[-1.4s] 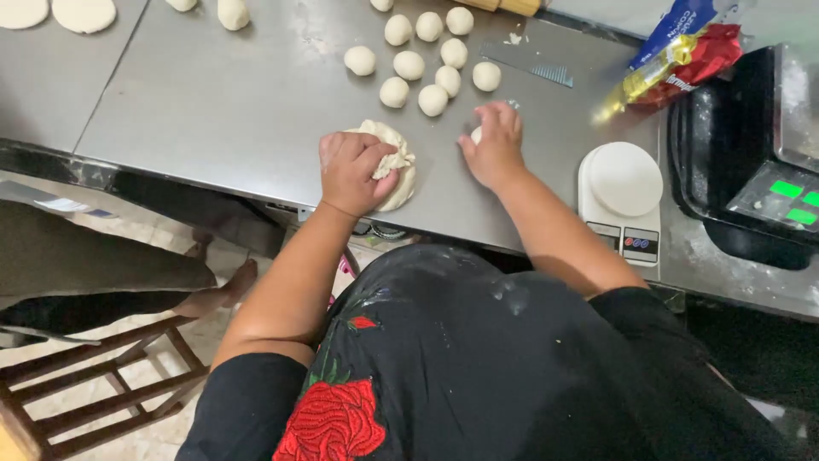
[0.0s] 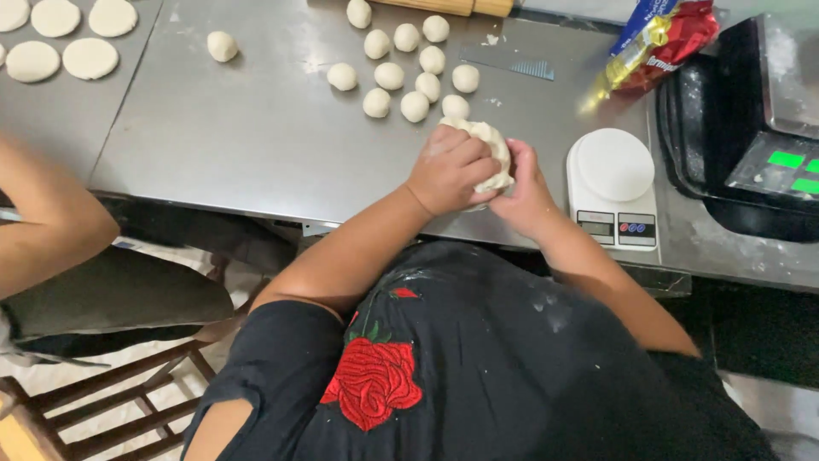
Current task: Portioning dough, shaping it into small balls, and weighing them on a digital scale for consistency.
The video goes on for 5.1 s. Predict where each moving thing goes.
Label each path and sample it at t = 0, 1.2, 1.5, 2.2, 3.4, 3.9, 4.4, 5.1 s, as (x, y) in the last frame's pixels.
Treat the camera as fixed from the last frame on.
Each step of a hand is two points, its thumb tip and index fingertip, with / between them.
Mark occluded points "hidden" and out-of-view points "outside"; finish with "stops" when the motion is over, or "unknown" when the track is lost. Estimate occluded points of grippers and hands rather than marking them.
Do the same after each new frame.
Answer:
large dough lump: (484, 154) (463, 181) (474, 185) (490, 174) (490, 171) (494, 175) (492, 173) (486, 172)
small dough ball: hidden (501, 182) (547, 188) (624, 156) stops
left hand: (504, 195)/(496, 171) (494, 188)/(504, 150) (500, 182)/(498, 163) (504, 180)/(500, 158) (509, 192)/(503, 148) (504, 185)/(502, 161) stops
right hand: (482, 194)/(507, 145) (484, 191)/(497, 177) (536, 196)/(546, 180) (676, 138)/(699, 115) (494, 190)/(498, 146) (538, 186)/(546, 173) (632, 150)/(649, 144) (497, 187)/(499, 181)

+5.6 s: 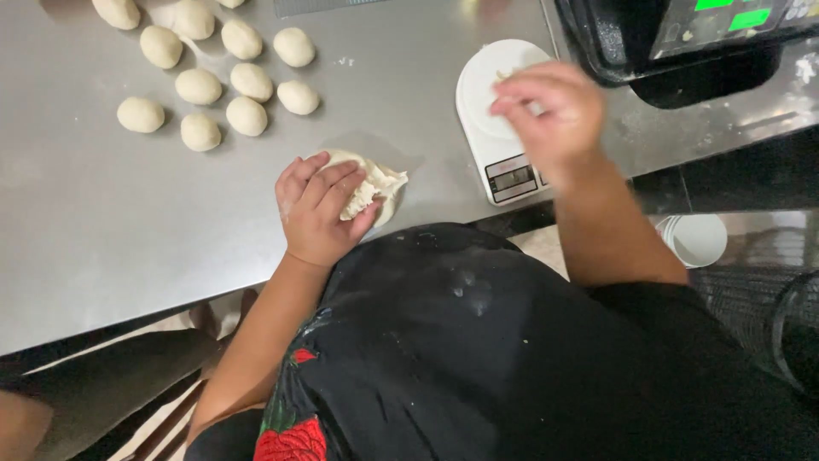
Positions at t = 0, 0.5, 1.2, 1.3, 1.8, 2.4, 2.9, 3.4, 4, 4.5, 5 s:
large dough lump: (365, 187) (362, 191) (362, 191) (363, 191) (352, 202) (225, 239) (207, 252) (201, 258) stops
small dough ball: (511, 85) (511, 85) (511, 85) (511, 85) (546, 54) (410, 195) (424, 178) (407, 142) (417, 142) (373, 150) (377, 172)
left hand: (380, 196)/(364, 176) (377, 198)/(362, 179) (376, 199)/(362, 179) (375, 200)/(362, 179) (367, 210)/(349, 209) (237, 242)/(224, 245) (221, 259)/(212, 255) (216, 265)/(204, 261) stops
right hand: (490, 97)/(496, 97) (542, 81)/(553, 64) (562, 78)/(552, 62) (550, 83)/(551, 56) (541, 48)/(535, 40) (385, 223)/(395, 196) (404, 186)/(418, 175) (389, 144)/(402, 142) (400, 141)/(409, 142) (354, 160)/(361, 141) (320, 207)/(323, 184)

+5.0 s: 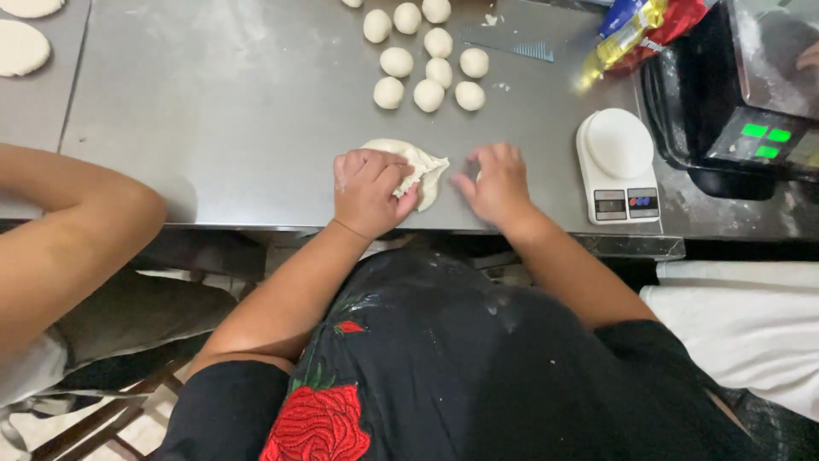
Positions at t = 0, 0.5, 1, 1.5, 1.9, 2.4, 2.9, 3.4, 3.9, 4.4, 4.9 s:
small dough ball: (510, 168) (510, 185) (510, 203) (533, 162) hidden hidden hidden (518, 165) (508, 149) (449, 119) (444, 121)
left hand: (418, 180)/(409, 174) (417, 181)/(409, 174) (416, 181)/(408, 173) (414, 181)/(406, 173) (416, 182)/(409, 172) (415, 181)/(408, 173) (413, 182)/(406, 174) (412, 182)/(405, 174) (413, 185)/(410, 173) (416, 185)/(412, 174) (413, 196)/(404, 151)
right hand: (458, 181)/(472, 162) (459, 209)/(472, 197) (497, 211)/(501, 196) (524, 162)/(533, 144) (470, 169)/(481, 140) (461, 194)/(467, 170) (477, 190)/(486, 168) (510, 175)/(520, 156) (495, 155)/(512, 143) (447, 138)/(451, 102) (443, 198)/(447, 158)

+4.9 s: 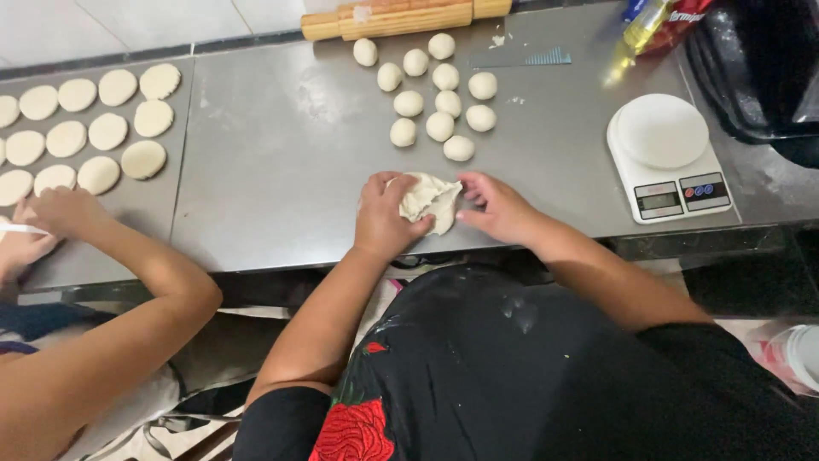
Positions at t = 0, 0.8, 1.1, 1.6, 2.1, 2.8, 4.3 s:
large dough lump: (427, 201) (567, 170) (549, 179) (531, 175) (551, 169) (559, 172) (552, 177)
small dough ball: hidden hidden (587, 168) (614, 163) (686, 112) (662, 117) (681, 115)
left hand: (430, 221)/(414, 181) (591, 207)/(604, 108) (607, 199)/(583, 141) (579, 173)/(572, 165) (586, 160)/(575, 163) (592, 164)/(580, 163) (586, 171)/(573, 168)
right hand: (461, 218)/(461, 179) (588, 177)/(580, 137) (572, 179)/(572, 158) (600, 181)/(605, 155) (670, 132)/(690, 89) (721, 126)/(733, 101) (671, 136)/(703, 130)

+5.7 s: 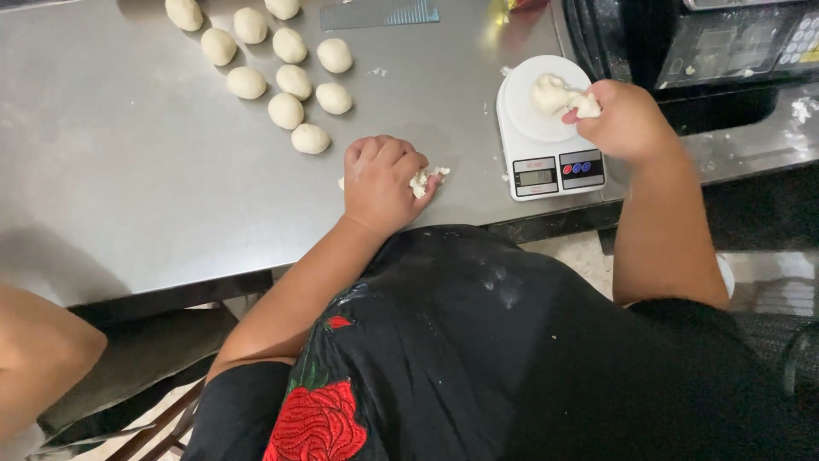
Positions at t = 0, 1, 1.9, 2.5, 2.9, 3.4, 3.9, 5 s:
large dough lump: (399, 182) (403, 175) (378, 193) (234, 221) (220, 231) stops
small dough ball: (557, 95) (563, 81) (544, 80) (464, 154) (420, 194) (432, 169) (434, 151) (437, 117)
left hand: (433, 172)/(420, 170) (437, 169)/(431, 155) (397, 197)/(381, 200) (233, 204)/(216, 217) (221, 226)/(210, 231) (216, 227)/(207, 228) (213, 222)/(204, 226) (207, 222)/(198, 227)
right hand: (577, 119)/(579, 111) (453, 178)/(434, 160) (525, 88)/(535, 53) (360, 194)/(371, 180) (412, 202)/(424, 190) (434, 163)/(442, 160) (432, 155)/(431, 142) (431, 97)/(443, 88)

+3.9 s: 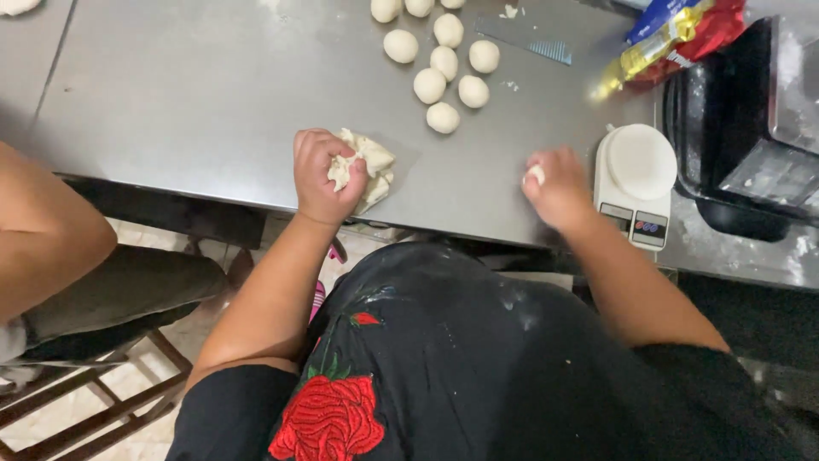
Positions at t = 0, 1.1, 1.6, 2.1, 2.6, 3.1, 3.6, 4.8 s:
small dough ball: (536, 174) (543, 147) (523, 136) (493, 165) (508, 180) (522, 195) (542, 157) (534, 179)
left hand: (362, 158)/(348, 157) (356, 156)/(339, 156) (354, 156)/(339, 156) (354, 154)/(337, 154) (350, 151)/(334, 152) stops
right hand: (529, 177)/(533, 166) (541, 129)/(556, 125) (502, 136)/(524, 119) (470, 170)/(486, 149) (471, 201)/(482, 182) (510, 206)/(521, 185) (537, 156)/(537, 147) (521, 190)/(536, 168)

